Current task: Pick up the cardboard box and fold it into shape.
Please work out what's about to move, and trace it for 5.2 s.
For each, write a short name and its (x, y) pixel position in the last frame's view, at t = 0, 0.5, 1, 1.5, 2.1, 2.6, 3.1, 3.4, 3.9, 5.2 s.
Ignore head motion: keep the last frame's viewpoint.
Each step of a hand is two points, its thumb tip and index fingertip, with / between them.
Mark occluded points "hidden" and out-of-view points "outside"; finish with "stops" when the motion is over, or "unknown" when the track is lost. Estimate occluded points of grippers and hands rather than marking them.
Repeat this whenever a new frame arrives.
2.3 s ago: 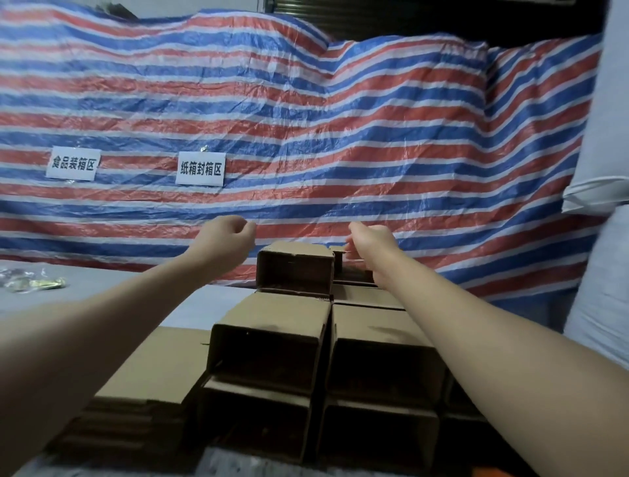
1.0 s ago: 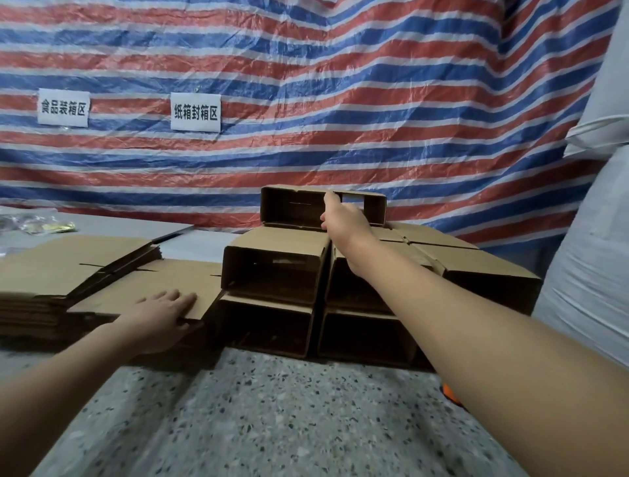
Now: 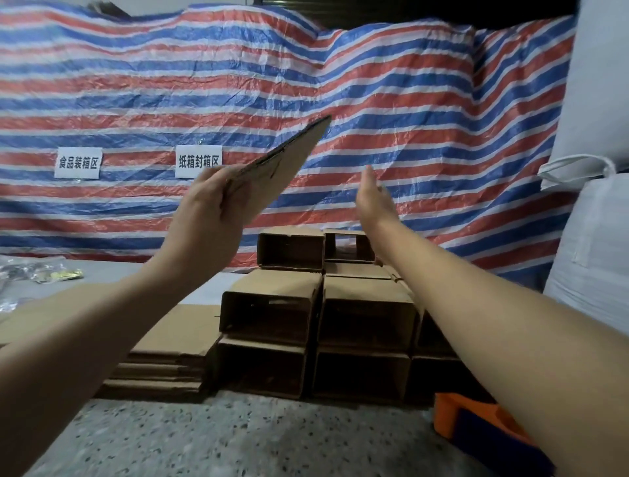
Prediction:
brown cardboard box: (273, 172) (378, 209) (363, 358) (358, 405) (361, 407) (368, 412) (365, 416) (363, 412) (362, 413) (363, 421)
left hand: (247, 184)/(255, 168) (286, 148)/(296, 149) (292, 275)/(289, 276) (283, 319)/(275, 311) (290, 303)/(281, 308) (307, 318)/(320, 346) (320, 345)/(327, 345) (310, 335)/(320, 339) (311, 349)/(301, 325) (302, 347)/(326, 349)
right hand: (367, 162)/(357, 177) (476, 80)/(469, 138) (426, 287)/(411, 293) (439, 311)/(401, 329) (425, 314)/(410, 343) (450, 321)/(405, 342) (434, 328)/(403, 351) (431, 331)/(403, 352) (434, 335)/(398, 348) (412, 349)/(408, 371)

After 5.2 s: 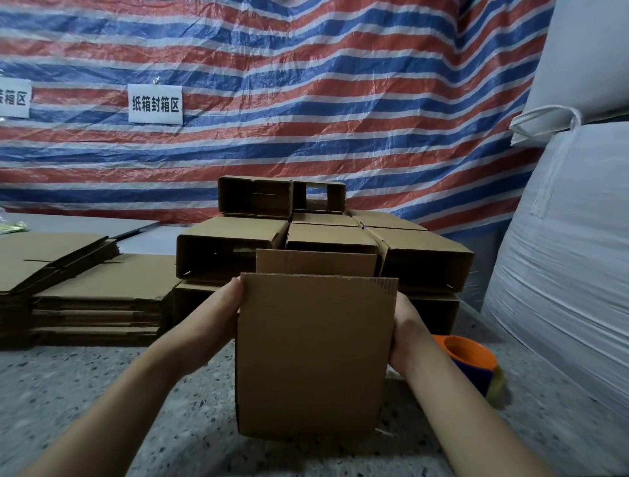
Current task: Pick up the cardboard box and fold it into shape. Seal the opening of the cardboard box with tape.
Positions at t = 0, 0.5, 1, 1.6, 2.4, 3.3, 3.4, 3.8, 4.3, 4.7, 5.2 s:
orange and blue tape dispenser: (464, 364) (464, 364) (464, 364) (464, 364) (437, 358) (334, 249) (331, 249) (326, 249) (351, 255) (339, 259) (337, 261)
left hand: (249, 276)/(281, 284) (258, 285)/(259, 262) (258, 285)/(270, 276) (360, 318)/(349, 277) (357, 308)/(347, 279) (267, 221)/(303, 257) (265, 215)/(296, 253) (277, 241)/(288, 244) (234, 246)/(240, 257) (233, 273)/(233, 293) (247, 292)/(244, 318)
right hand: (370, 285)/(363, 303) (364, 287)/(351, 279) (367, 289)/(348, 294) (367, 286)/(347, 290) (409, 357)/(442, 367) (318, 201)/(339, 236) (313, 205)/(335, 236) (301, 210)/(327, 236) (314, 228)/(344, 236) (298, 239)/(328, 241) (295, 241)/(326, 245)

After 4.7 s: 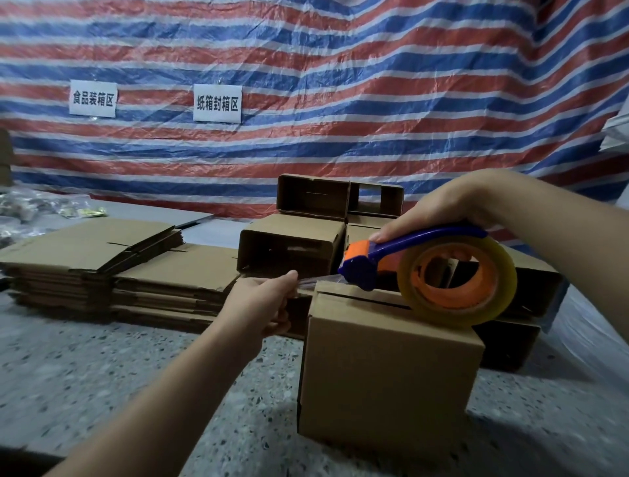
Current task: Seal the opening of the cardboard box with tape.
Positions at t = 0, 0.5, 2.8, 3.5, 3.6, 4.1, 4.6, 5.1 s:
brown cardboard box: (387, 374) (387, 374) (390, 376) (381, 373) (379, 373) (379, 373) (379, 372) (372, 371)
orange and blue tape dispenser: (439, 270) (439, 272) (510, 299) (556, 328) (564, 324) (525, 377) (512, 397) (520, 397)
left hand: (297, 273)/(296, 293) (309, 294)/(304, 320) (437, 346)/(397, 288) (496, 363)/(465, 301) (488, 358)/(461, 302) (497, 359)/(471, 304) (494, 355)/(468, 303) (497, 350)/(469, 287)
right hand: (375, 243)/(400, 247) (371, 245)/(398, 251) (454, 280)/(493, 286) (507, 302)/(541, 318) (515, 295)/(543, 310) (489, 374)/(524, 356) (491, 322)/(513, 360) (449, 293)/(409, 306)

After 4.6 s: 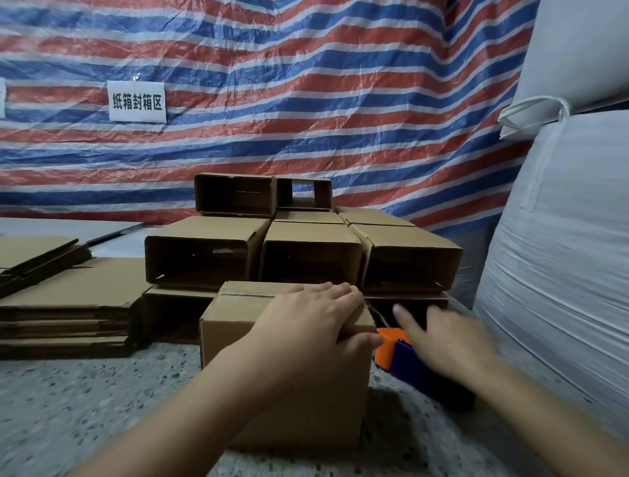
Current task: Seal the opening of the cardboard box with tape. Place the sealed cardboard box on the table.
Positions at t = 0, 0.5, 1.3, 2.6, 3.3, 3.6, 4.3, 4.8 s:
brown cardboard box: (288, 366) (288, 366) (287, 364) (310, 145) (314, 182) (309, 195) stops
left hand: (381, 333)/(367, 287) (382, 328)/(365, 272) (221, 314)/(232, 293) (254, 100)/(269, 134) (285, 161)/(277, 181) (281, 173)/(277, 184) (251, 126)/(242, 154) (170, 257)/(173, 271)
right hand: (392, 302)/(419, 333) (360, 280)/(325, 297) (363, 305)/(334, 323) (373, 116)/(348, 131) (345, 166)/(334, 173) (338, 182)/(330, 192) (340, 132)/(332, 146) (284, 219)/(276, 237)

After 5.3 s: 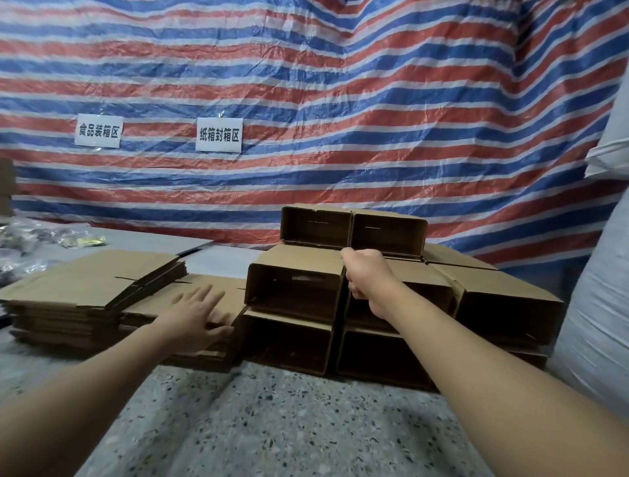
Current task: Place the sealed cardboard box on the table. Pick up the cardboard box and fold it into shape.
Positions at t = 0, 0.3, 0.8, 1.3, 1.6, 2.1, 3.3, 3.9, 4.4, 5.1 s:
brown cardboard box: (192, 298) (192, 298) (183, 307) (183, 294) (202, 247) (275, 177) (402, 383) (406, 386) (400, 393) (404, 396)
left hand: (235, 324)/(224, 286) (238, 340)/(229, 314) (229, 337)/(218, 332) (219, 293)/(219, 285) (188, 252)/(187, 243) (192, 51)/(209, 90) (330, 297)/(322, 294) (337, 281)/(313, 288) (332, 290)/(356, 321) (339, 311)/(358, 328)
right hand: (344, 252)/(338, 266) (327, 247)/(327, 272) (323, 250)/(324, 279) (324, 255)/(324, 283) (326, 252)/(328, 278) (371, 115)/(390, 133) (486, 290)/(449, 306) (473, 297)/(451, 329) (483, 302)/(430, 311) (464, 317)/(425, 340)

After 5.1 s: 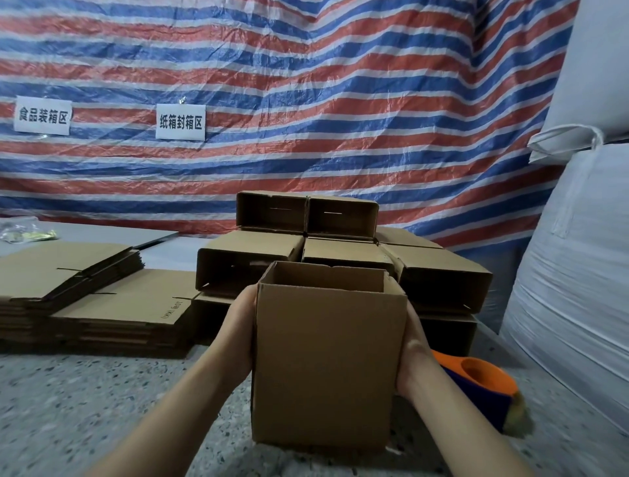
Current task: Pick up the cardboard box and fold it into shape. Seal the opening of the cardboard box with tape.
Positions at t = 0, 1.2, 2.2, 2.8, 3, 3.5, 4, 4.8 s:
brown cardboard box: (328, 358) (327, 357) (326, 360) (326, 366) (326, 367) (326, 370) stops
orange and blue tape dispenser: (477, 388) (477, 388) (477, 388) (477, 388) (477, 388) (477, 388) (477, 388) (412, 263)
left hand: (278, 287)/(292, 301) (270, 280)/(294, 306) (279, 283)/(295, 293) (284, 302)/(272, 256) (282, 298)/(280, 261) (290, 292)/(302, 292) (357, 319)/(353, 297) (332, 285)/(336, 283)
right hand: (394, 288)/(361, 311) (408, 286)/(363, 293) (382, 302)/(359, 313) (369, 303)/(378, 274) (372, 301)/(362, 288) (373, 304)/(364, 308) (413, 313)/(425, 320) (401, 218)/(407, 254)

